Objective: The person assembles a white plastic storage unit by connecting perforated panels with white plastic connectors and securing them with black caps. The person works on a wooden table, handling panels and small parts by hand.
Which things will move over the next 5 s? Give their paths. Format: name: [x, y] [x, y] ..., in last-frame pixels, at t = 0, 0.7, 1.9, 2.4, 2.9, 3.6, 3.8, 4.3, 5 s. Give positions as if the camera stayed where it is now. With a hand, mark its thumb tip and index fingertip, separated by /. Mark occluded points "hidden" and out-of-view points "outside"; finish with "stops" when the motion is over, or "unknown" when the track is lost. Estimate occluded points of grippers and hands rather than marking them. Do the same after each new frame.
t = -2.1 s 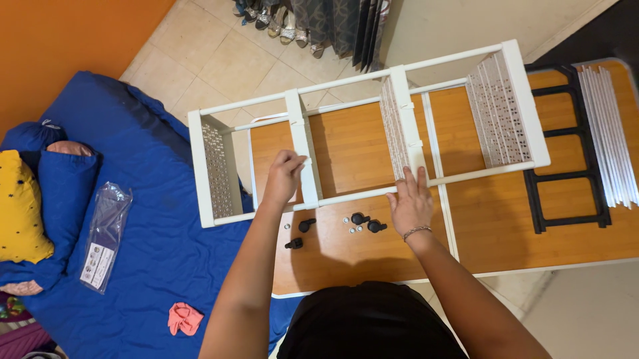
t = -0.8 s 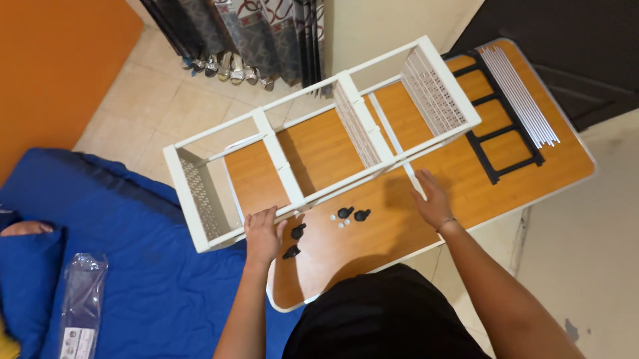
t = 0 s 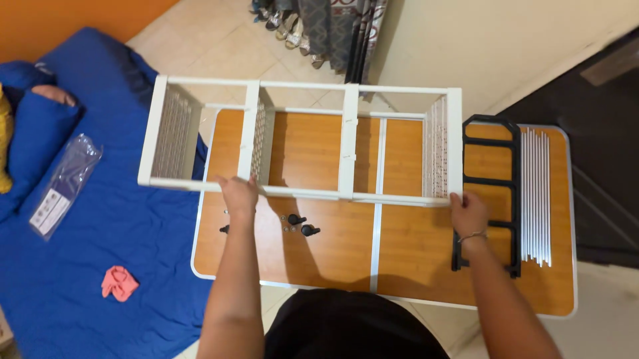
white plastic shelf rack: [305, 145] [310, 147] [285, 147] [282, 143] [294, 140] [308, 147] [313, 155] [336, 166] [371, 177]
left hand: [255, 175]/[245, 187] [247, 149]/[231, 140] [312, 236]/[279, 222] [361, 281]/[335, 247] [347, 282]/[334, 239] [348, 289]/[339, 251] [335, 297]/[328, 252] [305, 311]/[303, 276] [273, 264]/[264, 202]
right hand: [452, 195]/[457, 195] [410, 272]/[407, 271] [424, 222]/[426, 195] [424, 205]/[410, 183] [394, 245]/[379, 220] [398, 250]/[390, 233] [387, 249]/[384, 231] [372, 291]/[380, 259] [388, 235]/[396, 222]

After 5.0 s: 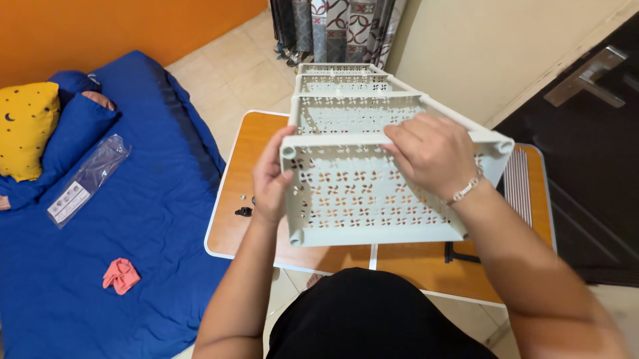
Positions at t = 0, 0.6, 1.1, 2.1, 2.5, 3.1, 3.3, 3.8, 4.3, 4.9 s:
white plastic shelf rack: [371, 150] [376, 139] [355, 130] [298, 117] [279, 118] [262, 126] [260, 126] [270, 120] stops
small white plastic plug: [287, 198] [287, 198] [287, 198] [287, 198] [287, 198] [287, 198] [287, 198] [283, 184] [280, 174] [376, 163]
left hand: [292, 172]/[290, 129] [331, 218]/[331, 183] [347, 254]/[350, 236] [345, 230]/[340, 212] [354, 218]/[345, 203] [363, 212]/[350, 195] [341, 208]/[331, 193] [280, 194]/[282, 190] [285, 192]/[283, 187] [370, 187]/[372, 178]
right hand: [383, 146]/[389, 133] [405, 200]/[413, 173] [401, 239]/[398, 218] [382, 204]/[373, 190] [378, 182]/[367, 172] [376, 170]/[363, 159] [378, 177]/[360, 159] [379, 178]/[361, 160] [381, 176]/[366, 162] [386, 180]/[385, 159]

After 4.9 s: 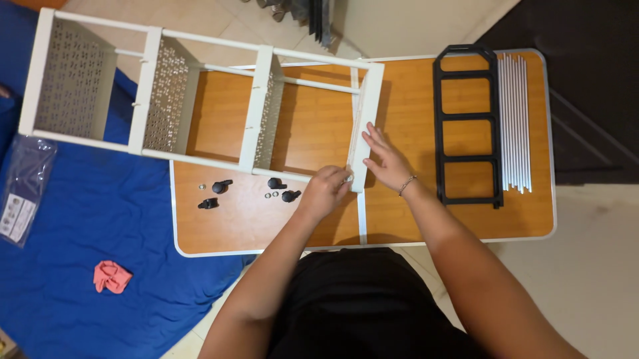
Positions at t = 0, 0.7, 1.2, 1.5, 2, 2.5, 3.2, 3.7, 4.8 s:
small white plastic plug: [349, 178] [360, 168] [362, 168] [362, 168] [362, 167] [362, 167] [363, 175] stops
small white plastic plug: [268, 195] [268, 195] [268, 195] [268, 195] [268, 195] [268, 195] [268, 195] [261, 195] [354, 158]
left hand: [348, 184]/[349, 173] [360, 173]/[361, 163] [361, 173]/[363, 163] [361, 173]/[363, 163] [359, 172]/[362, 162] [360, 173]/[361, 163] [267, 203]/[263, 194] [258, 196]/[254, 190] [354, 163]/[359, 151]
right hand: [367, 162]/[363, 134] [365, 167]/[358, 159] [364, 173]/[359, 162] [362, 174]/[360, 167] [361, 173]/[358, 165] [363, 175]/[356, 159] [368, 173]/[360, 145] [372, 172]/[363, 146] [380, 174]/[363, 143]

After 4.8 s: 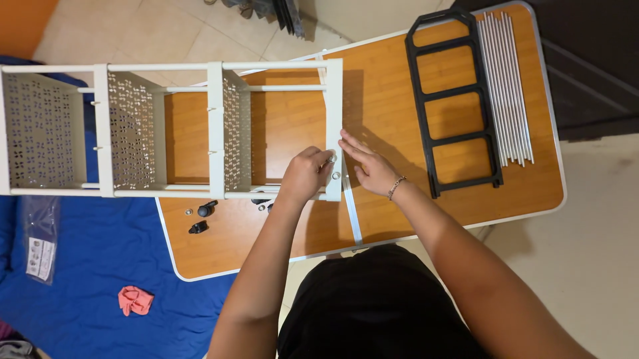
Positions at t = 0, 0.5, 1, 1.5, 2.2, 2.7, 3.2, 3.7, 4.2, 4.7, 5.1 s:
small white plastic plug: [332, 159] [338, 160] [341, 160] [357, 143] [375, 79] [366, 61] [366, 62] [367, 58] [365, 55] [370, 60] [370, 60]
left hand: [329, 165]/[332, 152] [305, 167]/[303, 155] [304, 176]/[302, 164] [304, 176]/[298, 163] [330, 87]/[327, 63] [339, 87]/[329, 58] [340, 91]/[333, 59] [341, 91]/[333, 65] [339, 87]/[336, 68] [339, 94]/[338, 67] [335, 134]/[336, 108]
right hand: [363, 169]/[337, 141] [347, 165]/[336, 148] [342, 168]/[336, 156] [354, 150]/[358, 143] [372, 90]/[375, 77] [359, 78]/[365, 65] [358, 79]/[363, 72] [355, 77]/[359, 72] [353, 78]/[354, 70] [366, 104]/[368, 92] [371, 176]/[367, 155]

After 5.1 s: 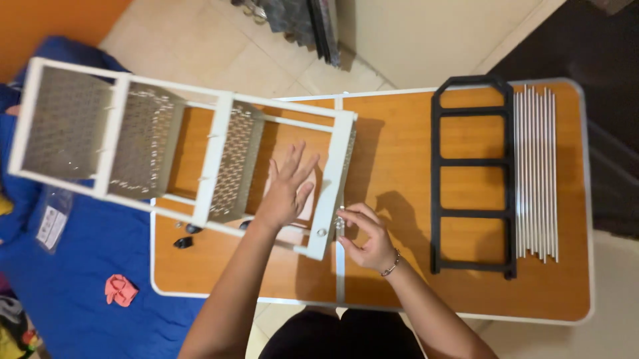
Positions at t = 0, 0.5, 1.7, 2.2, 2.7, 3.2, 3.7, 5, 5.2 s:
small white plastic plug: [321, 232] [332, 230] [350, 206] [341, 212] [330, 209] [328, 211] [328, 213] [368, 183] [363, 185]
small white plastic plug: [355, 117] [355, 117] [355, 117] [355, 117] [355, 117] [355, 117] [355, 117] [355, 117] [326, 68]
left hand: [312, 184]/[316, 157] [312, 246]/[308, 216] [304, 210]/[305, 185] [312, 210]/[312, 188] [311, 205]/[311, 184] [312, 208]/[309, 186] [313, 210]/[309, 186] [237, 236]/[215, 219] [229, 216]/[213, 193]
right hand: [341, 237]/[339, 214] [329, 233]/[331, 221] [349, 211]/[350, 202] [343, 217]/[345, 205] [330, 215]/[330, 203] [328, 219]/[331, 208] [326, 219]/[331, 209] [358, 203]/[359, 194] [350, 199]/[354, 198]

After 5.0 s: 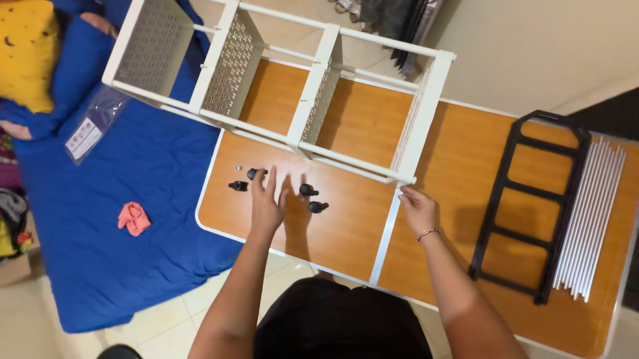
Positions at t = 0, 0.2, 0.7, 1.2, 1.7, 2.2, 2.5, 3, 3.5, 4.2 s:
white plastic shelf rack: [278, 88] [262, 97] [304, 108] [287, 122] [275, 119] [277, 102] [274, 97] [264, 106] [241, 120] [217, 118]
small white plastic plug: [414, 181] [410, 181] [425, 183] [453, 177] [469, 138] [474, 91] [473, 79] [485, 77] [476, 81] [460, 87]
small white plastic plug: [454, 56] [438, 56] [521, 64] [492, 84] hidden hidden hidden hidden hidden hidden
small white plastic plug: [238, 168] [238, 168] [238, 168] [238, 168] [238, 168] [238, 168] [238, 168] [238, 168] [238, 168] [224, 179]
left hand: [287, 191]/[276, 168] [289, 168]/[284, 142] [296, 147]/[302, 125] [305, 149]/[309, 127] [314, 106]/[314, 94] [326, 62]/[323, 64] [325, 60]/[326, 51] [245, 174]/[241, 155] [231, 191]/[227, 182] [230, 182]/[229, 175]
right hand: [400, 197]/[402, 189] [393, 191]/[396, 191] [420, 207]/[419, 209] [428, 205]/[425, 208] [441, 173]/[438, 180] [451, 125]/[447, 136] [456, 111]/[453, 120] [463, 115]/[474, 111] [399, 180]/[404, 170] [387, 186]/[387, 166]

